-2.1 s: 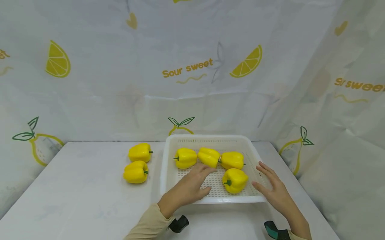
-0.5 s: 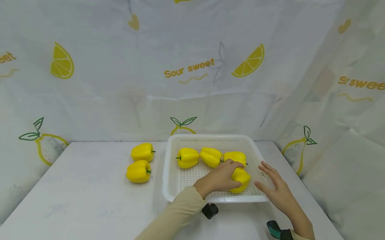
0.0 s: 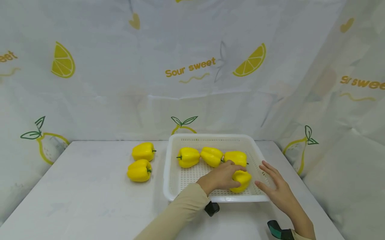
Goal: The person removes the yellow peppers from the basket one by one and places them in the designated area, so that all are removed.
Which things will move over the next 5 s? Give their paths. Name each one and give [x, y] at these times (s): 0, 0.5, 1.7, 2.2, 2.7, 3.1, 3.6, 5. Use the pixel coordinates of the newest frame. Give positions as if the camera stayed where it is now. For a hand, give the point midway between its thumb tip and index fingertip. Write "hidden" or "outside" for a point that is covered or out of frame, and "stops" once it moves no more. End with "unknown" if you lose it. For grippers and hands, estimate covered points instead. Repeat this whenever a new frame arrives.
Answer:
yellow bell pepper: [241, 181] [241, 182] [239, 183] [241, 185] [239, 185] [237, 182] [234, 180] [221, 178]
left hand: [248, 180] [246, 185] [246, 187] [247, 187] [246, 189] [246, 185] [239, 180] [230, 177]

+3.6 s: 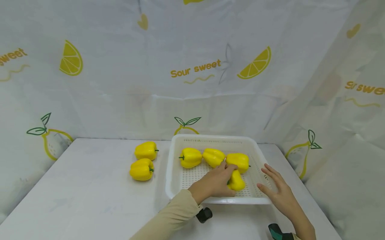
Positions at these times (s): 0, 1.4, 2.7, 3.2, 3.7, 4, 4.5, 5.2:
yellow bell pepper: [236, 181] [223, 179] [201, 174] [188, 172] [177, 171] [171, 172] [161, 174] [150, 181]
left hand: [241, 181] [232, 178] [210, 173] [197, 172] [185, 171] [180, 172] [169, 172] [158, 179]

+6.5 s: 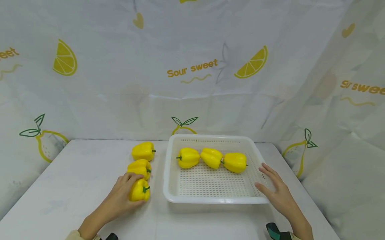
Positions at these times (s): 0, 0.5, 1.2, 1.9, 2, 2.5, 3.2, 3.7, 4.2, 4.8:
yellow bell pepper: [140, 191] [139, 193] [137, 194] [136, 196] [136, 196] [132, 193] stops
left hand: [149, 190] [148, 192] [147, 193] [146, 193] [147, 192] [149, 182] [160, 169] [173, 160] [185, 153] [197, 149]

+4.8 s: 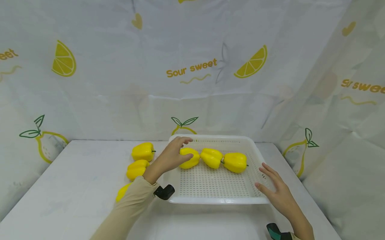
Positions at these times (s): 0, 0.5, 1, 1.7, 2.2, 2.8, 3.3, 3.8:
left hand: [197, 149] [202, 149] [203, 152] [201, 154] [200, 161] [201, 164] stops

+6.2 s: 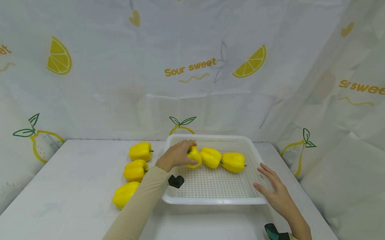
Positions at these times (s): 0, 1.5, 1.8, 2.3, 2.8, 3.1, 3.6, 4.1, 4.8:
yellow bell pepper: [192, 157] [192, 155] [193, 155] [193, 153] [193, 151] [193, 148] [194, 146] [193, 143] [186, 139]
left hand: [201, 155] [202, 154] [202, 153] [202, 151] [202, 150] [200, 147] [200, 146] [200, 142] [193, 137]

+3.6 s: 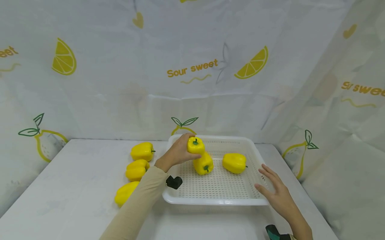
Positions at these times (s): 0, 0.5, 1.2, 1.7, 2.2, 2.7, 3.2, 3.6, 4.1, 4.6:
yellow bell pepper: [196, 146] [195, 143] [188, 139] [174, 139] [159, 139] [146, 141] [134, 142] [128, 143] [121, 145] [119, 147]
left hand: [202, 146] [201, 142] [195, 138] [181, 138] [165, 138] [151, 139] [139, 141] [132, 143] [126, 144] [123, 147]

